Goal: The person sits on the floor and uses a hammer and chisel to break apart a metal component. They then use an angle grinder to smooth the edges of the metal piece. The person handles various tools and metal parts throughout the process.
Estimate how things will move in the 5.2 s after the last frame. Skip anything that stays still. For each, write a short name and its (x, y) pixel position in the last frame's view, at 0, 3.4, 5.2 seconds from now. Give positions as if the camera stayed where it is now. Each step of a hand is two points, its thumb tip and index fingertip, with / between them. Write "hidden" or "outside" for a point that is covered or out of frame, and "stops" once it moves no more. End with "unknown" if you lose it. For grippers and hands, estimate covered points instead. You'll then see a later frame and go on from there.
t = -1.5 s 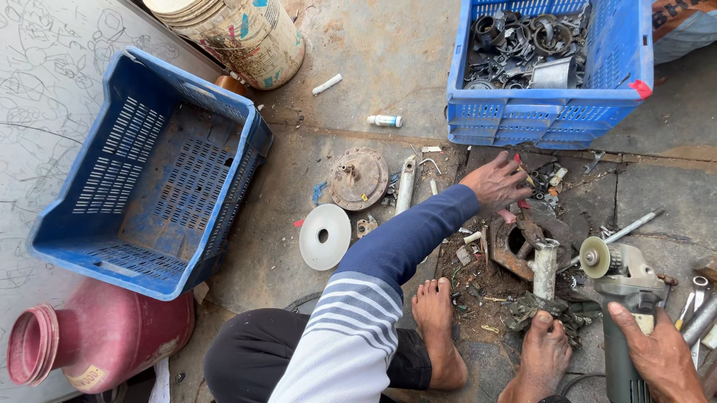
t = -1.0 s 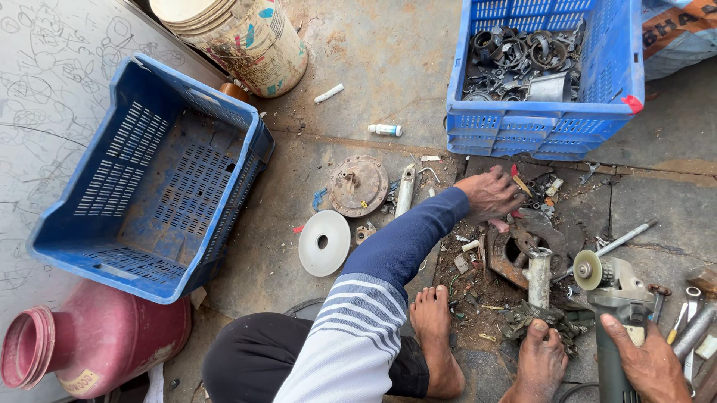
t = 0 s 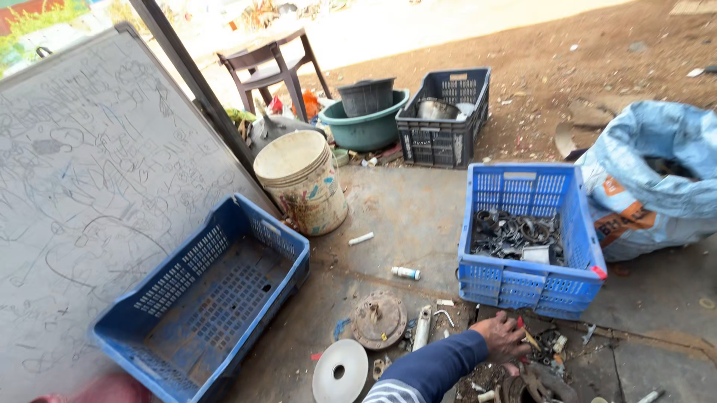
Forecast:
red-handled pliers: (523, 373) (524, 392) (520, 388)
left hand: (514, 378)/(523, 345) (519, 391)/(523, 361) (514, 394)/(515, 359)

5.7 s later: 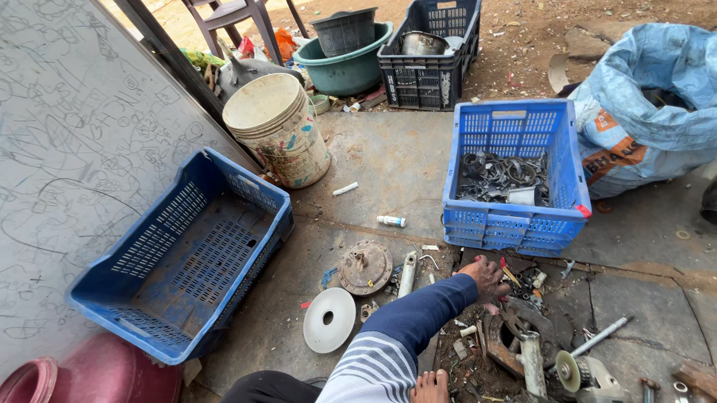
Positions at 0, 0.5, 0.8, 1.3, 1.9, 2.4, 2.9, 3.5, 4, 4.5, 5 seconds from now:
angle grinder: (606, 391) outside (591, 400) (585, 389) (584, 385) (582, 382) (582, 382) stops
left hand: (497, 314)/(498, 285) (494, 306)/(499, 274) (494, 306)/(496, 276) (493, 302)/(498, 277) (491, 292)/(495, 278) (495, 305)/(495, 278) stops
right hand: (554, 359)/(576, 356) outside outside/(591, 399) (563, 396)/(587, 387) (564, 396)/(590, 388) (563, 394)/(591, 387) (563, 395)/(592, 390) stops

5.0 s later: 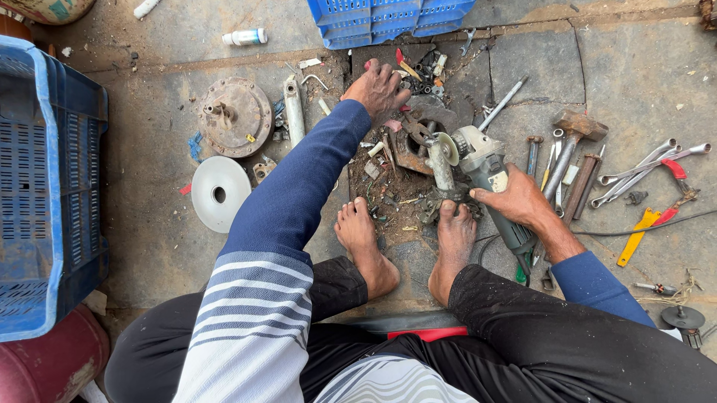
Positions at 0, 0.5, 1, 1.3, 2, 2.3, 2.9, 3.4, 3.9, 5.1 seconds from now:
left hand: (397, 122)/(397, 91) (391, 110)/(395, 92) (389, 109)/(398, 89) (390, 110)/(396, 91) (393, 116)/(395, 91) (398, 122)/(395, 90) stops

